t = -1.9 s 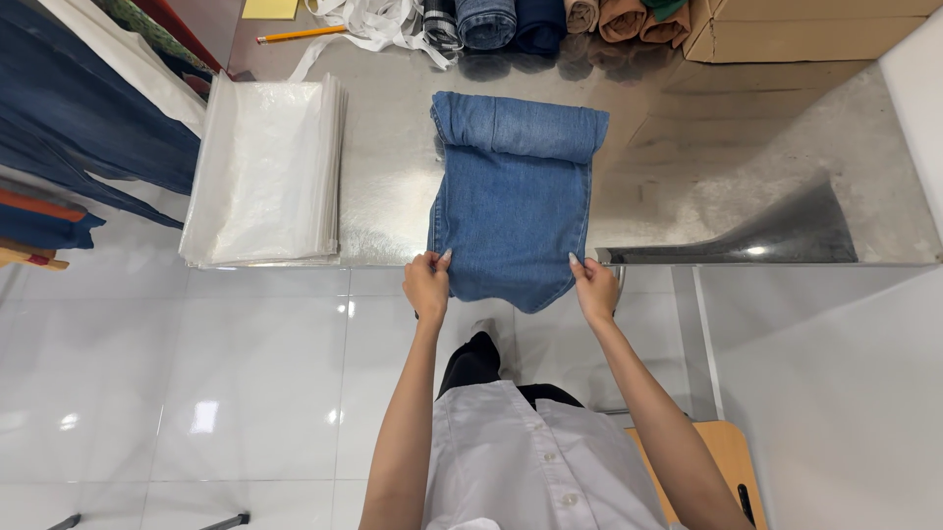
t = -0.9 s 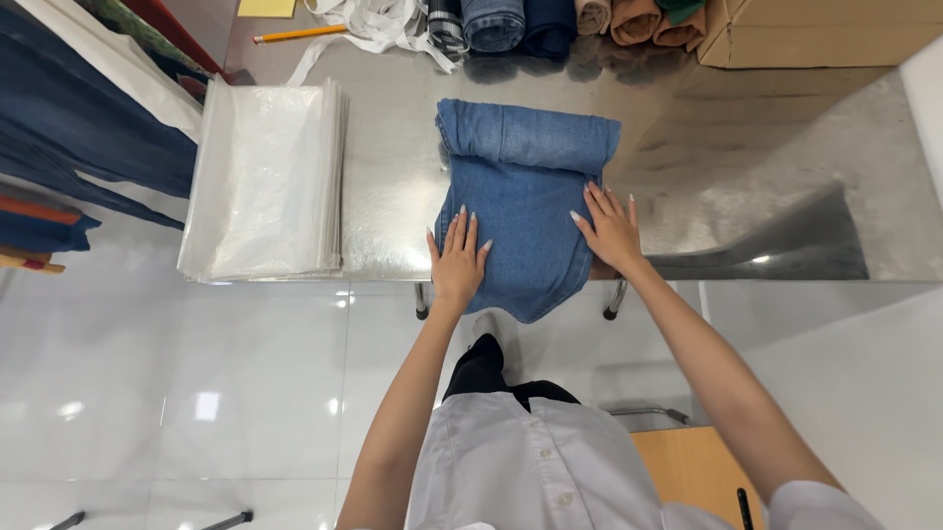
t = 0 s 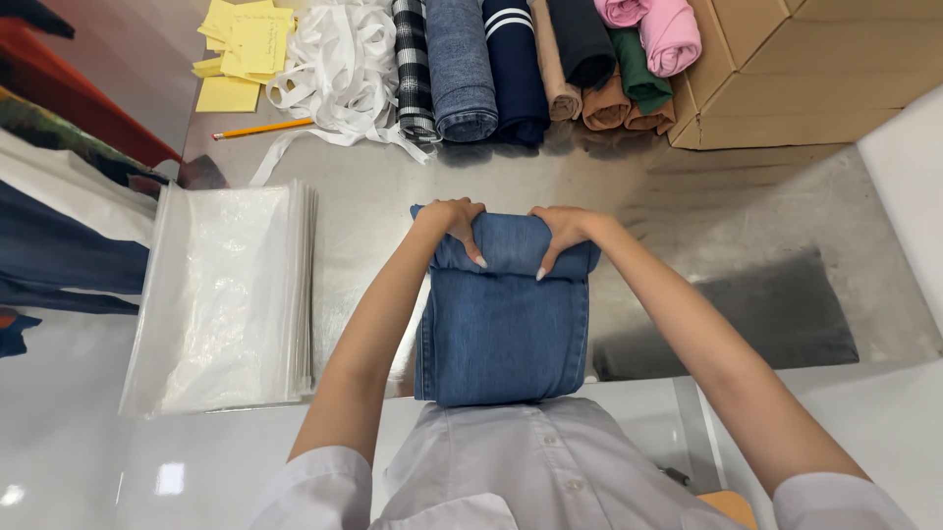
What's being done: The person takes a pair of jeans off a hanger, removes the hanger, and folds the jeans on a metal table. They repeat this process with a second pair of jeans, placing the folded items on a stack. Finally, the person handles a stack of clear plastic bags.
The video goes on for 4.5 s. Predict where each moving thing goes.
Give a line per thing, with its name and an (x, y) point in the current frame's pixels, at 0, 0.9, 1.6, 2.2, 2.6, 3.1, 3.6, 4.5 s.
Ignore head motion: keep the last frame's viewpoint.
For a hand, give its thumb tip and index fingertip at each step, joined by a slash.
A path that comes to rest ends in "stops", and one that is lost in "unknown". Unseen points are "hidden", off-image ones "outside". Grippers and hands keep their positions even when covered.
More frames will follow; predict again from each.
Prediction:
light blue jeans: (505, 294) (502, 273) (503, 277) (502, 281) (504, 280) (501, 285) (494, 276) (497, 266)
left hand: (483, 272)/(483, 217) (469, 205)/(479, 186) (480, 231)/(486, 206) (472, 251)/(478, 213) (485, 267)/(481, 224) (488, 273)/(488, 201) (482, 245)/(497, 191) (487, 276)/(488, 246)
right hand: (538, 283)/(527, 219) (531, 230)/(524, 185) (531, 234)/(513, 194) (502, 257)/(501, 215) (499, 251)/(494, 206) (496, 267)/(495, 209) (526, 255)/(518, 197) (515, 276)/(515, 233)

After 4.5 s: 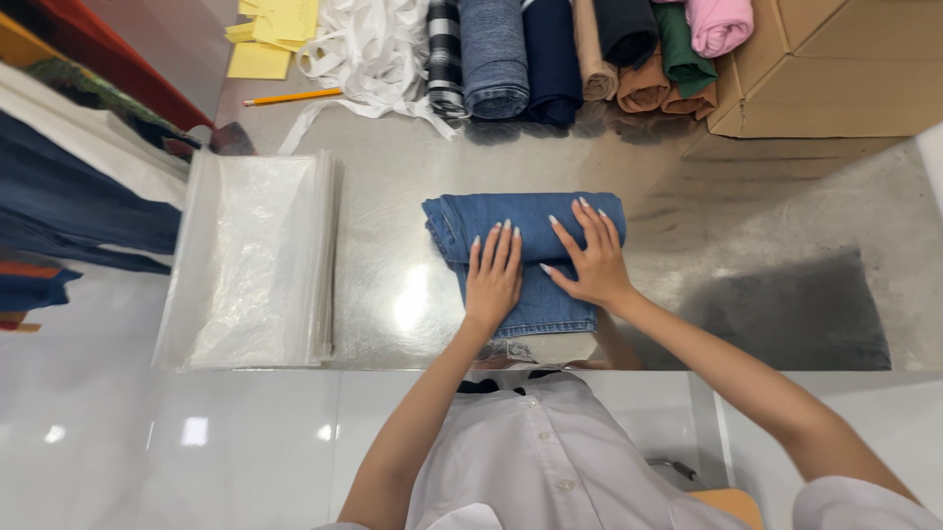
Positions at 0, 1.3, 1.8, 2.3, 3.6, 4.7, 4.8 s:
light blue jeans: (528, 253) (530, 269) (530, 293) (541, 315) (553, 159) outside outside
left hand: (517, 263)/(520, 232) (522, 328)/(520, 306) (499, 348)/(498, 336) (550, 323)/(533, 339) (555, 85)/(521, 129) outside/(533, 3) outside
right hand: (546, 265)/(550, 220) (521, 287)/(518, 233) (538, 312)/(524, 295) (558, 344)/(543, 339) (555, 156)/(566, 143) outside outside

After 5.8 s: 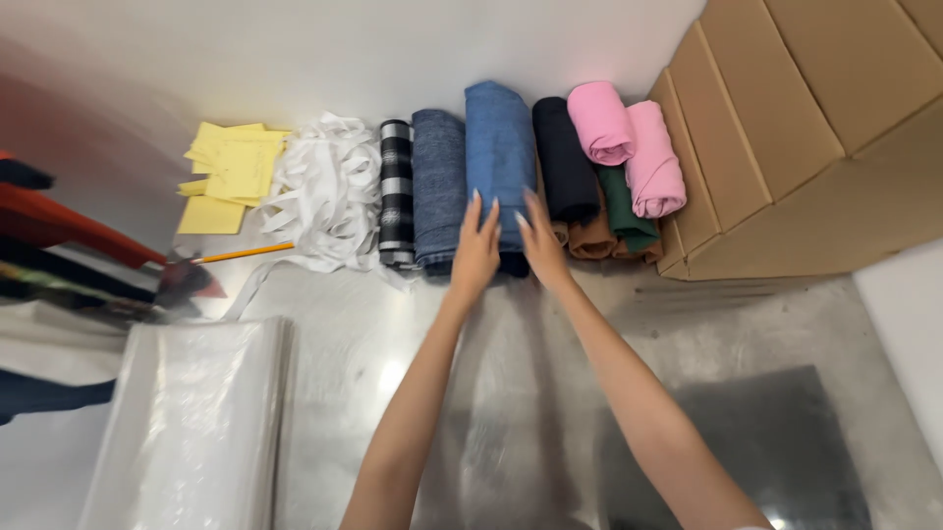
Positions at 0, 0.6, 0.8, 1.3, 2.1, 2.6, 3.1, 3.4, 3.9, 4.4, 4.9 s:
dark blue jeans: (47, 395) (47, 395) (47, 395) (47, 395) (47, 395) (47, 395) (47, 395) (47, 395) (47, 395) outside outside
left hand: (497, 228)/(498, 200) (472, 384)/(476, 359) (456, 440)/(458, 413) outside outside outside outside outside outside outside outside
right hand: (520, 214)/(524, 187) (569, 404)/(568, 381) (608, 449)/(603, 427) outside/(663, 514) outside outside outside outside outside outside outside

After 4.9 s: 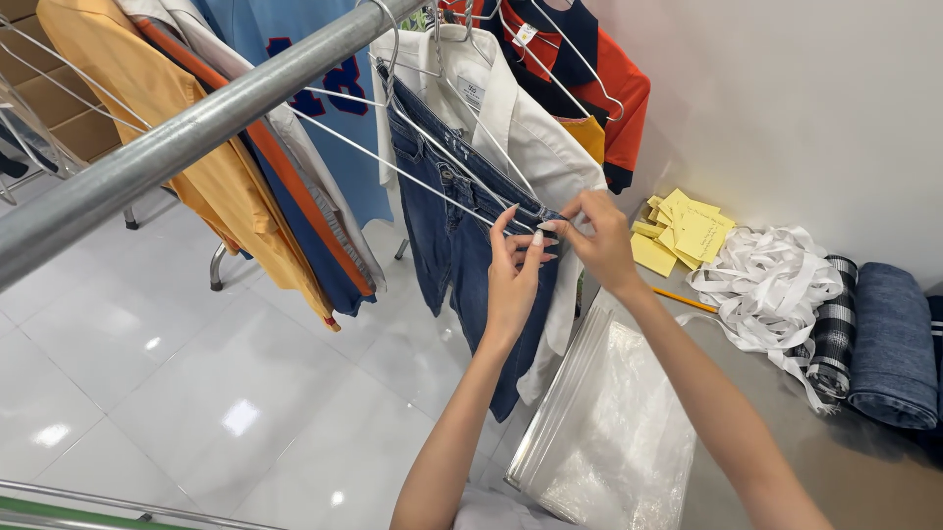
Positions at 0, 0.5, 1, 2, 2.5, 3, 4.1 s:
dark blue jeans: (469, 243) (486, 277) (509, 371) (448, 411) (428, 529) outside outside
left hand: (539, 238)/(514, 210) (532, 263)/(507, 243) (520, 337)/(509, 302) (344, 450)/(324, 450) outside outside outside
right hand: (542, 222)/(561, 219) (571, 237)/(597, 234) (507, 318)/(514, 297) (501, 438)/(527, 427) outside outside outside

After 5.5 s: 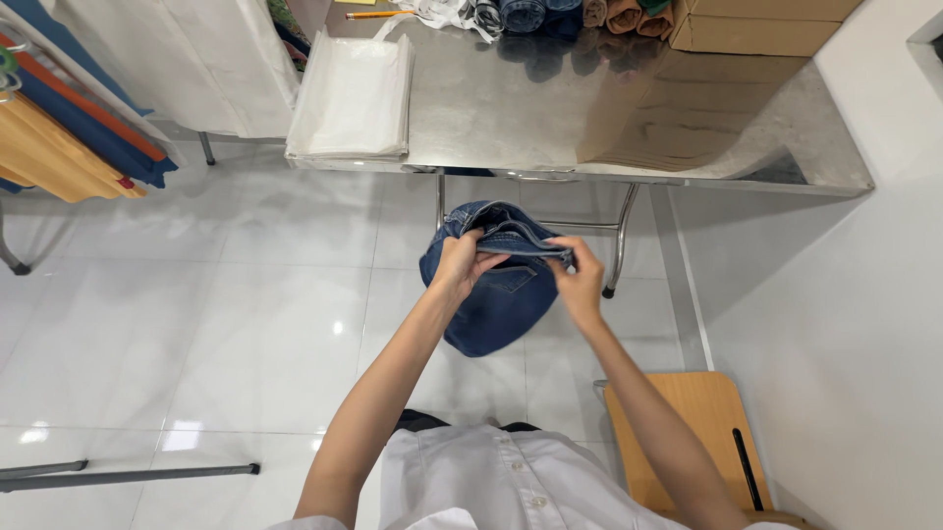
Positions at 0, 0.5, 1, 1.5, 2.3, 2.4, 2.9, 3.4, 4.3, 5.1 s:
dark blue jeans: (494, 277) (557, 293) (543, 272) (502, 186) (518, 131) (525, 115) (544, 102) (543, 117) (543, 123) (536, 128)
left hand: (482, 230)/(478, 236) (530, 248)/(499, 197) (555, 248)/(541, 220) (504, 142)/(486, 127) (512, 94)/(500, 85) (519, 65)/(502, 55) (529, 43)/(518, 32) (527, 40)/(517, 59) (531, 70)/(522, 62) (516, 95)/(523, 75)
right hand: (543, 254)/(551, 239) (579, 226)/(592, 208) (613, 228)/(606, 208) (549, 149)/(551, 147) (560, 89)/(570, 111) (566, 61)/(578, 82) (576, 32)/(579, 34) (585, 77)/(579, 64) (547, 93)/(547, 74) (557, 86)/(546, 68)

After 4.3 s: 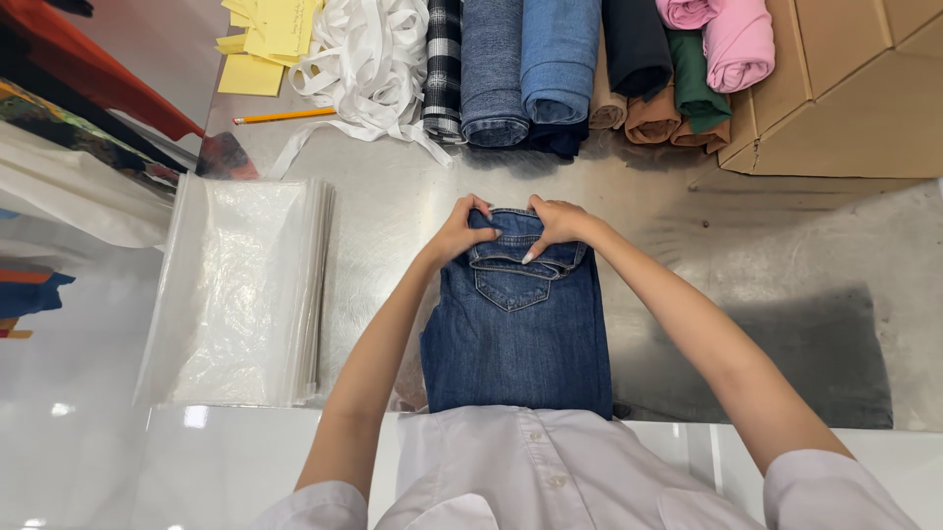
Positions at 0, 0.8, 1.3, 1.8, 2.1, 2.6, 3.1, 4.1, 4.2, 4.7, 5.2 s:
dark blue jeans: (517, 314) (509, 308) (504, 297) (513, 293) (505, 293) (504, 296) (508, 300) (507, 306) (507, 311) stops
left hand: (500, 236)/(489, 215) (484, 243)/(494, 210) (480, 185)/(483, 183) (485, 190)/(486, 193) (482, 239)/(488, 208) (474, 262)/(488, 189) (472, 259)/(491, 205) (470, 224)/(480, 208) (468, 236)/(483, 219) (466, 299)/(479, 273) (489, 288)/(486, 227)
right hand: (525, 266)/(529, 214) (539, 263)/(527, 216) (538, 194)/(530, 184) (527, 234)/(524, 183) (523, 243)/(519, 188) (531, 237)/(526, 194) (525, 263)/(518, 215) (532, 229)/(516, 210) (535, 237)/(516, 219) (512, 278)/(505, 244) (512, 292)/(506, 231)

